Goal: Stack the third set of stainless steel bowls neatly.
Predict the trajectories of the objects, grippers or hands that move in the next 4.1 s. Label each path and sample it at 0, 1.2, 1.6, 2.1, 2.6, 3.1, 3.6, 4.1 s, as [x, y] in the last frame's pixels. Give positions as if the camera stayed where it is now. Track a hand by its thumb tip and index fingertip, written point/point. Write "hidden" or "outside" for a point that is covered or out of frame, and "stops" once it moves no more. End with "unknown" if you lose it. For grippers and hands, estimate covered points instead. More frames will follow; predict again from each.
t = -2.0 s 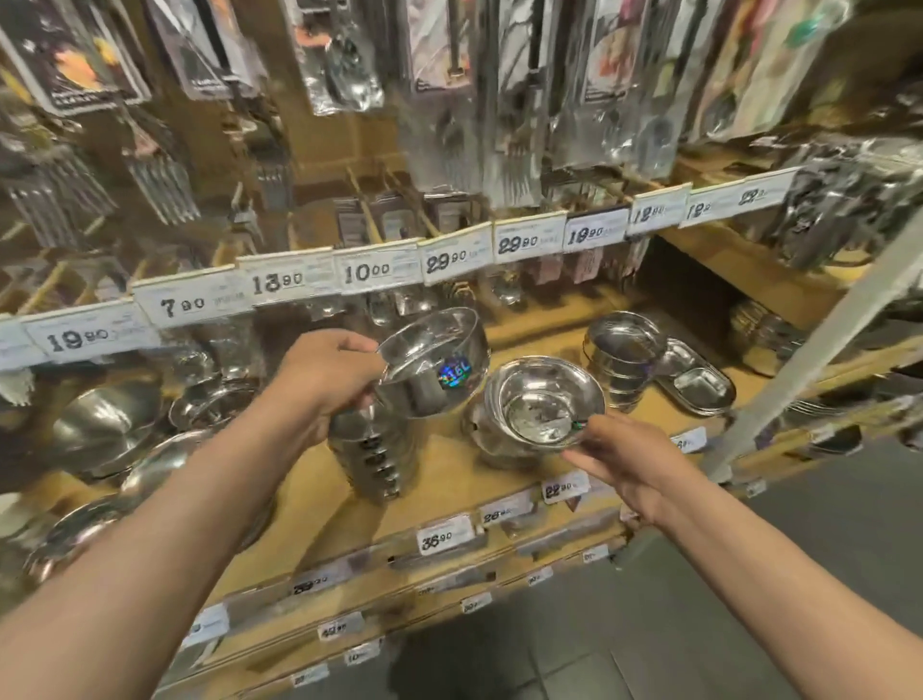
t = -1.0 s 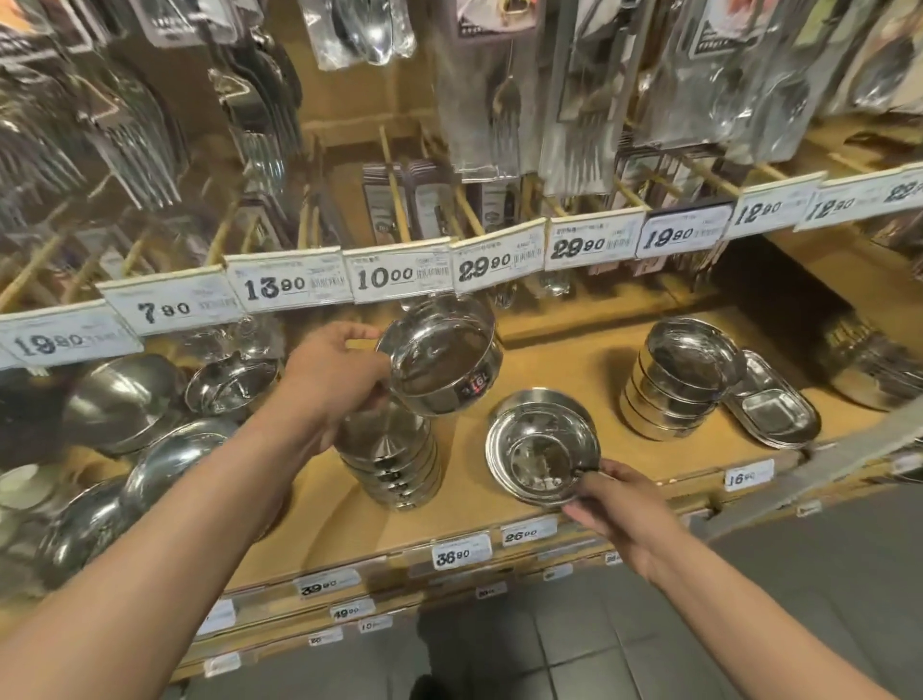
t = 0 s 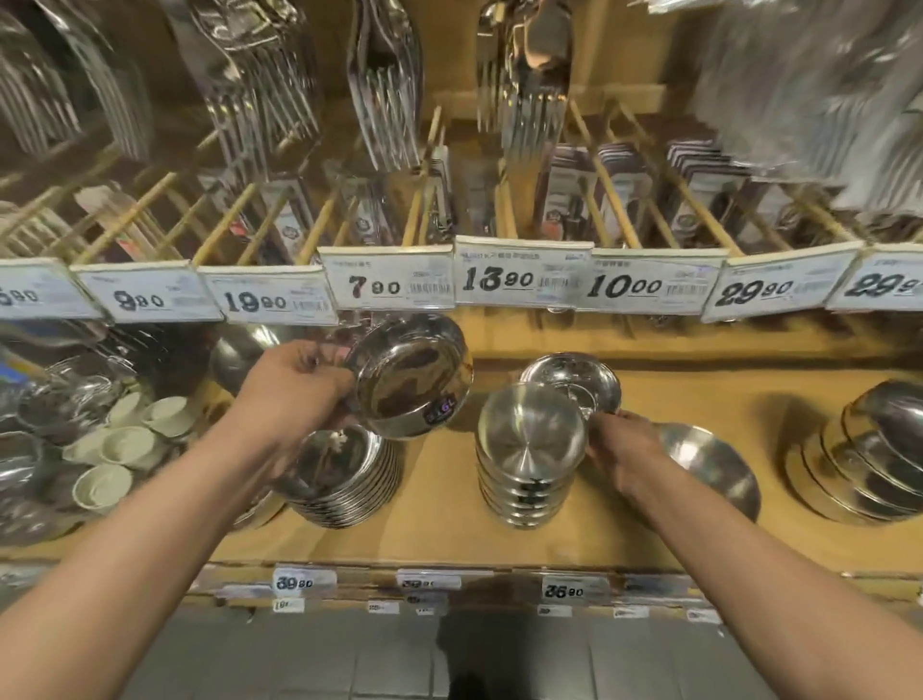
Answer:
polished steel bowl with holographic sticker: [408, 374] [799, 456] outside outside outside outside outside outside
wide-rimmed polished steel bowl: [571, 385] hidden [589, 414] stops
left hand: [351, 385]/[367, 373] [719, 422]/[759, 414] outside [916, 413]/[915, 411] [907, 414]/[919, 406] [898, 416]/[900, 403] [861, 388]/[865, 378] [478, 428]/[487, 423]
right hand: [580, 430]/[584, 420] [890, 441]/[839, 430] outside outside outside outside outside [654, 419]/[643, 394]

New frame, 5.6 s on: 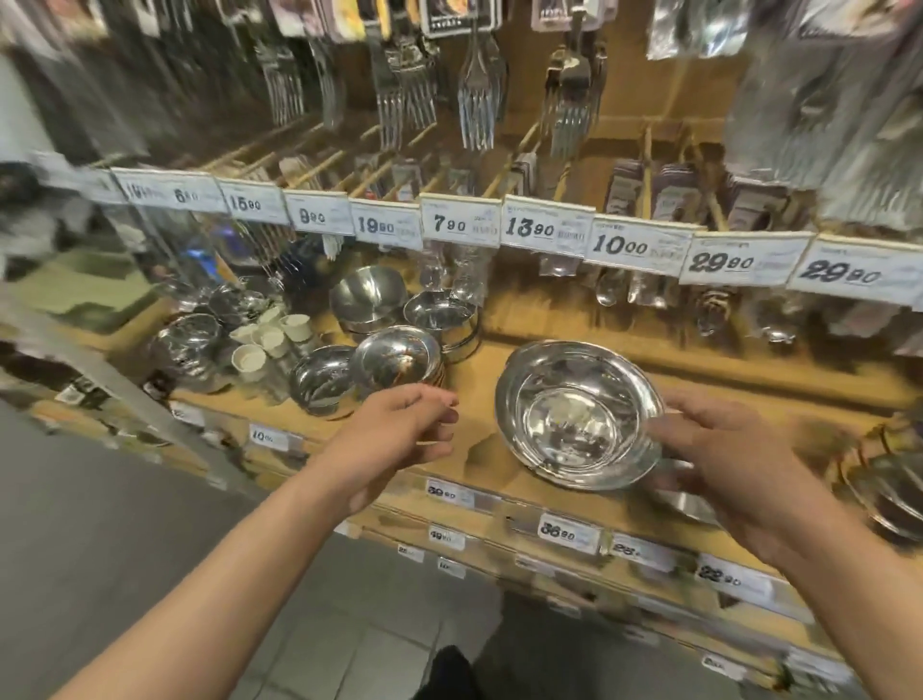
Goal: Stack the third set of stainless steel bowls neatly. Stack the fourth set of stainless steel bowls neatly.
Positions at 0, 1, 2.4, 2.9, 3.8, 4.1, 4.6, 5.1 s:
wide-rimmed polished steel bowl: [580, 414] [390, 338] [401, 357] [402, 356] [427, 366] stops
stack of wide-rimmed steel bowls: [399, 365] [399, 365] [399, 365] [396, 393] [425, 403] stops
left hand: [446, 399]/[460, 405] [353, 338]/[355, 341] [361, 325]/[374, 350] [366, 327]/[386, 345] [385, 335]/[395, 355] [357, 334]/[358, 334] [340, 308]/[339, 308] [346, 312]/[340, 314]
right hand: [630, 427]/[612, 403] [420, 352]/[418, 338] [447, 347]/[449, 357] [443, 357]/[428, 364] [471, 379]/[457, 380] [457, 340]/[469, 337] [427, 327]/[421, 322] [427, 326]/[420, 319]

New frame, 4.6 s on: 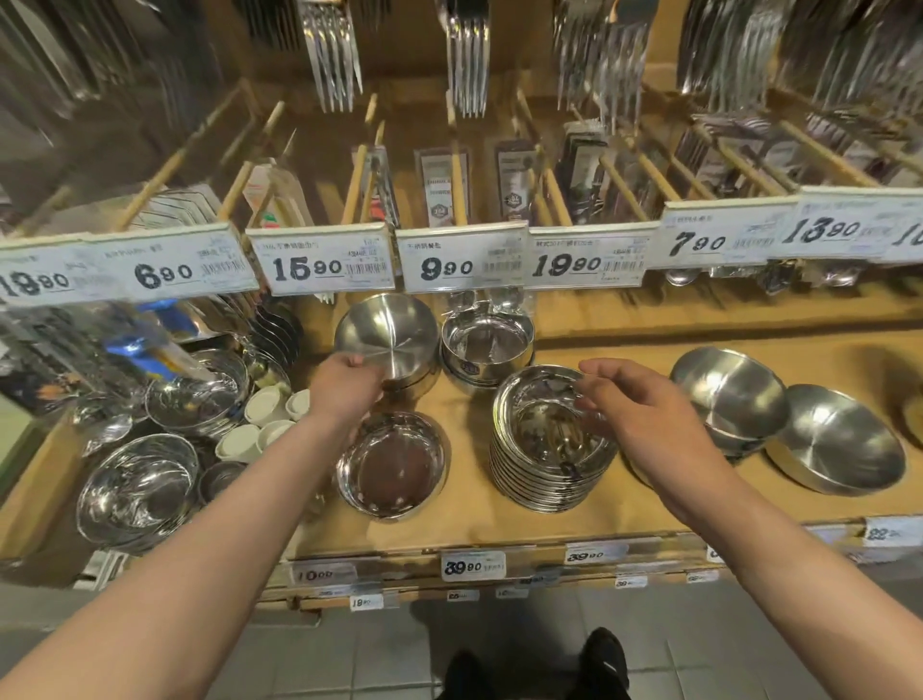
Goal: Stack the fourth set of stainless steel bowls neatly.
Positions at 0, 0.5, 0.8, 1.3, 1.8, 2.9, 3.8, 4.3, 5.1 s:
large brushed steel bowl: [387, 338] [386, 345] [387, 347] [387, 363] [364, 415] [400, 397] [441, 362] [467, 351] [607, 324]
polished straight-sided steel bowl: [487, 341] [487, 341] [487, 341] [487, 341] [487, 343] [555, 335] [597, 328] [645, 325] [795, 319]
left hand: [379, 369]/[378, 370] [361, 366]/[348, 369] [358, 368]/[344, 363] [346, 394]/[346, 391] [324, 459]/[316, 449] [353, 431]/[356, 421] [396, 389]/[386, 378] [416, 370]/[406, 361] [530, 347]/[538, 339]
right hand: [584, 379]/[572, 374] [565, 374]/[553, 367] [567, 363]/[556, 353] [524, 329]/[517, 328] [518, 339]/[528, 341] [591, 331]/[592, 334] [639, 316]/[631, 313] [678, 302]/[674, 302] [839, 317]/[831, 323]

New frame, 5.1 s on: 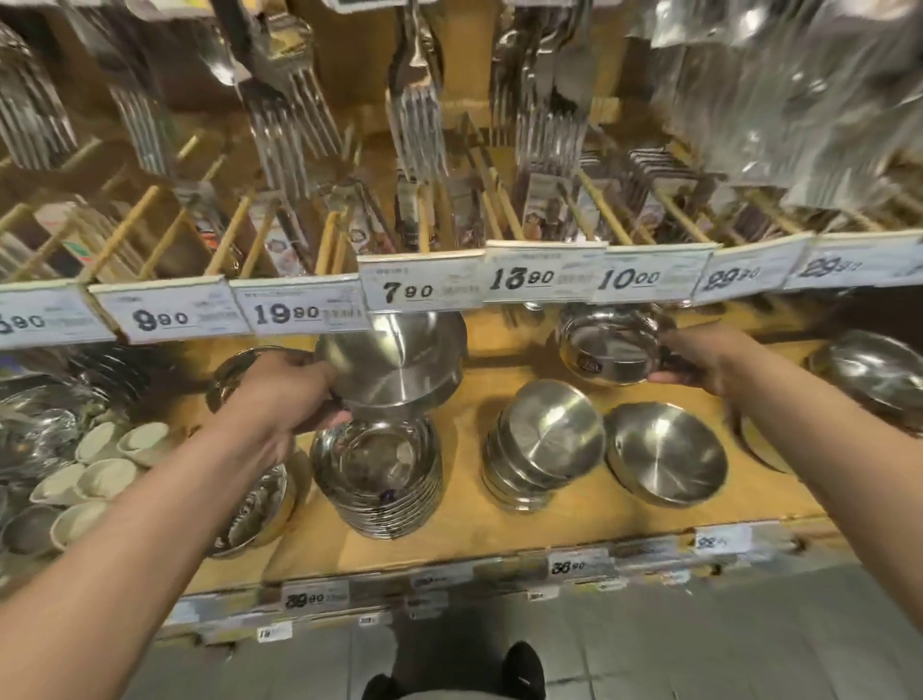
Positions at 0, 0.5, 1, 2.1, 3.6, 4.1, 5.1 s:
large brushed steel bowl: [391, 359] [460, 373] [514, 455] [671, 430] stops
polished straight-sided steel bowl: [613, 343] [702, 372] [792, 493] outside outside outside [205, 488]
left hand: [335, 381]/[338, 374] [408, 404]/[406, 396] [429, 509]/[449, 498] [677, 451]/[653, 454] outside outside [155, 494]/[164, 505]
right hand: [651, 341]/[647, 347] [750, 394]/[738, 396] [852, 548]/[851, 563] outside outside outside/[297, 677] [246, 487]/[233, 470]

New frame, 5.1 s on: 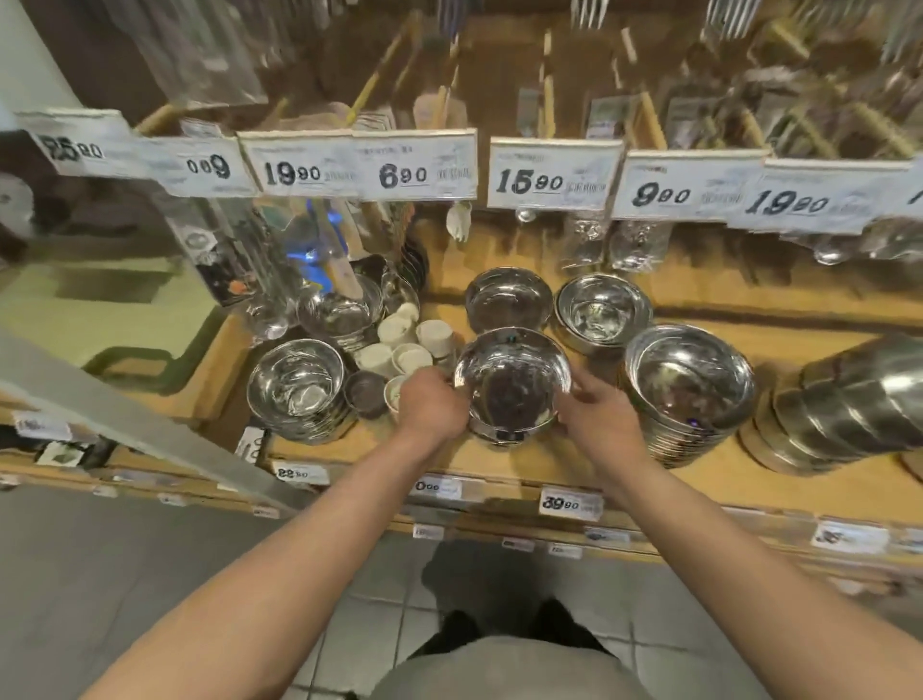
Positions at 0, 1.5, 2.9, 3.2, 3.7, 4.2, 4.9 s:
left hand: [468, 379]/[467, 391] [460, 397]/[464, 387] [853, 524]/[833, 518] [870, 472]/[852, 468] [861, 364]/[837, 386] [854, 352]/[829, 371] [826, 350]/[847, 372]
right hand: [552, 388]/[548, 370] [551, 396]/[537, 403] outside outside outside/[912, 398] outside/[881, 364] [912, 348]/[871, 360]

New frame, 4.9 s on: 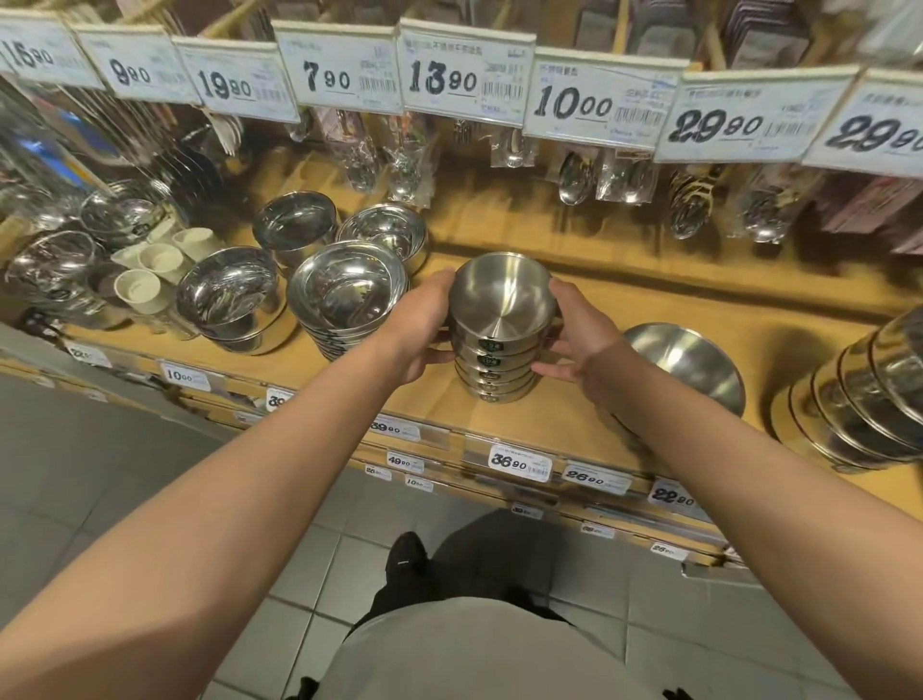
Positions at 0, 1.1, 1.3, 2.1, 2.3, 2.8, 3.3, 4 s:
large brushed steel bowl: [682, 371] [682, 371] [682, 371] [664, 378] [658, 373] [684, 366] [694, 357] [664, 372]
large brushed steel bowl: hidden hidden hidden [670, 436] [667, 433] [662, 422] [650, 423] [626, 420]
left hand: [453, 270]/[478, 295] [453, 293]/[480, 315] [456, 286]/[481, 309] [636, 372]/[623, 377] [635, 372]/[625, 364] [617, 386]/[603, 369] [617, 439]/[607, 432] [597, 429]/[594, 423]
right hand: [545, 278]/[537, 293] [542, 297]/[525, 305] [541, 287]/[527, 297] [705, 407]/[728, 401] [696, 420]/[723, 401] [730, 417]/[731, 417] [735, 409]/[736, 407] [718, 411]/[716, 407]

